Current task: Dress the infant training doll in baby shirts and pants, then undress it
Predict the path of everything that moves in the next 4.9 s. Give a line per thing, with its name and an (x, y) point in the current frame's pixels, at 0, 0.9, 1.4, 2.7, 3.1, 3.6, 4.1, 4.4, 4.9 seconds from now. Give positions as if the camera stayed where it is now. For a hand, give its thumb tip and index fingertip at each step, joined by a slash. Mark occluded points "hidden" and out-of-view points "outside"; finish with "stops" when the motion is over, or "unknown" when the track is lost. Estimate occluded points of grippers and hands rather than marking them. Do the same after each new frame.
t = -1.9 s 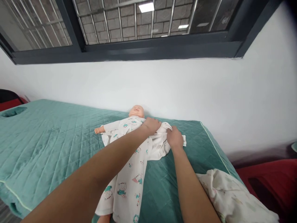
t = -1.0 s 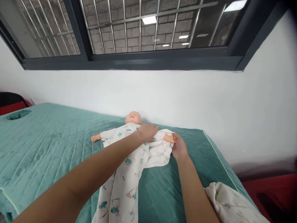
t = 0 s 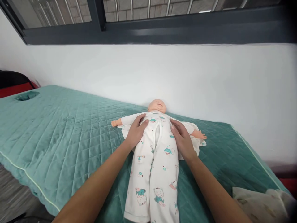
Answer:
white baby pants with teal print: (155, 164) (153, 169) (152, 173) (152, 180) (155, 167) (154, 174) (151, 176) (151, 176) (150, 189)
left hand: (148, 119)/(148, 114) (153, 126)/(154, 125) (153, 128)/(150, 130) (141, 153)/(140, 145) (147, 141)/(146, 135) (147, 175)/(141, 165) (143, 174)/(139, 171) outside/(137, 192) outside/(131, 218)
right hand: (172, 126)/(171, 120) (162, 135)/(165, 120) (163, 134)/(166, 137) (164, 167)/(166, 163) (166, 159)/(174, 149) (164, 161)/(169, 156) (162, 193)/(170, 203) (162, 191)/(164, 188) outside

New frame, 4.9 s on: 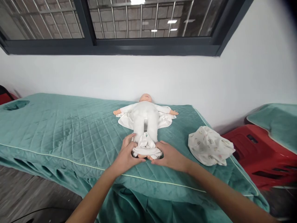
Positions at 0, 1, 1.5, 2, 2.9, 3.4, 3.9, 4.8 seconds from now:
infant training doll: (146, 113) (146, 113) (146, 113) (146, 113) (145, 110) (104, 104) (90, 103) (89, 108)
white baby pants with teal print: (147, 147) (143, 144) (140, 133) (106, 107) (119, 145) (119, 145) (119, 145) (118, 134)
white baby shirt: (164, 120) (164, 120) (164, 120) (164, 120) (164, 120) (164, 120) (164, 120) (145, 123)
left hand: (144, 159)/(138, 149) (109, 139)/(105, 128) (99, 111)/(76, 114) (83, 63)/(82, 69) (140, 109)/(143, 112) (93, 104)/(97, 110) (80, 108)/(81, 112) (120, 149)/(127, 145)
right hand: (152, 160)/(152, 152) (150, 170)/(174, 172) (198, 121)/(196, 123) (111, 86)/(104, 92) (144, 97)/(152, 96) (110, 94)/(120, 92) (120, 99)/(125, 104) (147, 116)/(148, 118)

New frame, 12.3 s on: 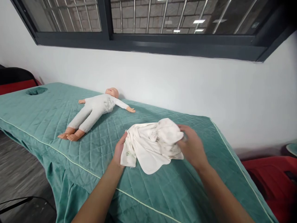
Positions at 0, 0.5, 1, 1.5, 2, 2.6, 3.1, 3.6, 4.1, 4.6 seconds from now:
cream baby pants with faint print: (169, 133) (195, 150) (228, 171) (230, 170) stops
cream baby wrap shirt: (146, 149) (148, 147) (147, 147) (158, 142) (139, 140) (158, 163) (151, 155) (154, 139) (155, 134) (154, 133)
left hand: (130, 131)/(139, 130) (127, 133)/(135, 129) (133, 126)/(137, 132) (156, 121)/(162, 120) (108, 108)/(116, 101) (120, 121)/(117, 121) (139, 135)/(138, 130) (146, 121)/(143, 114) (148, 118)/(145, 113) (146, 117)/(144, 113)

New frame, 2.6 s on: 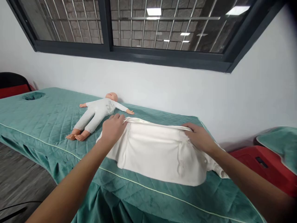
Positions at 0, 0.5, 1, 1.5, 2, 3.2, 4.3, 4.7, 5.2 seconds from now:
cream baby wrap shirt: (158, 152) (150, 149) (152, 135) (153, 131) (152, 131) (153, 129) (154, 132) (154, 130) (150, 130)
left hand: (125, 120)/(122, 120) (140, 133)/(138, 129) (145, 121)/(142, 114) (146, 118)/(143, 114) (145, 118)/(142, 114) (144, 119)/(144, 113) (153, 126)/(152, 122) (152, 124)/(151, 122) (146, 119)/(143, 115)
right hand: (187, 129)/(181, 126) (157, 137)/(160, 134) (159, 123)/(164, 119) (159, 120)/(162, 117) (158, 120)/(162, 117) (163, 119)/(161, 117) (160, 121)/(162, 118) (158, 122)/(159, 118) (150, 119)/(151, 116)

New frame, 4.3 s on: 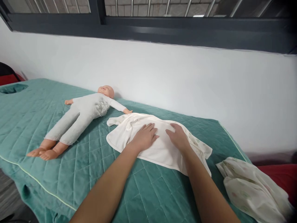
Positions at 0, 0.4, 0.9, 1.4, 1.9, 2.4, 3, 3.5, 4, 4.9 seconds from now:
infant training doll: (90, 107) (90, 107) (90, 107) (90, 107) (90, 107) (90, 107) (90, 107) (93, 104) (87, 90) (161, 127)
cream baby wrap shirt: (159, 144) (159, 142) (155, 141) (155, 142) (153, 142) (151, 140) (151, 139) (135, 133) stops
left hand: (158, 136)/(158, 130) (157, 134)/(156, 128) (149, 124)/(146, 117) (149, 126)/(149, 123) (122, 126)/(122, 120) (116, 119)/(114, 113) (99, 115)/(101, 109) (73, 104)/(79, 108) (61, 89)/(73, 95) (147, 127)/(149, 131)
right hand: (168, 128)/(171, 123) (166, 130)/(167, 124) (155, 125)/(155, 120) (151, 124)/(155, 118) (152, 125)/(150, 123) (149, 126)/(146, 125) (132, 114)/(132, 110) (101, 89)/(107, 92) (95, 68)/(104, 69) (168, 108)/(173, 104)

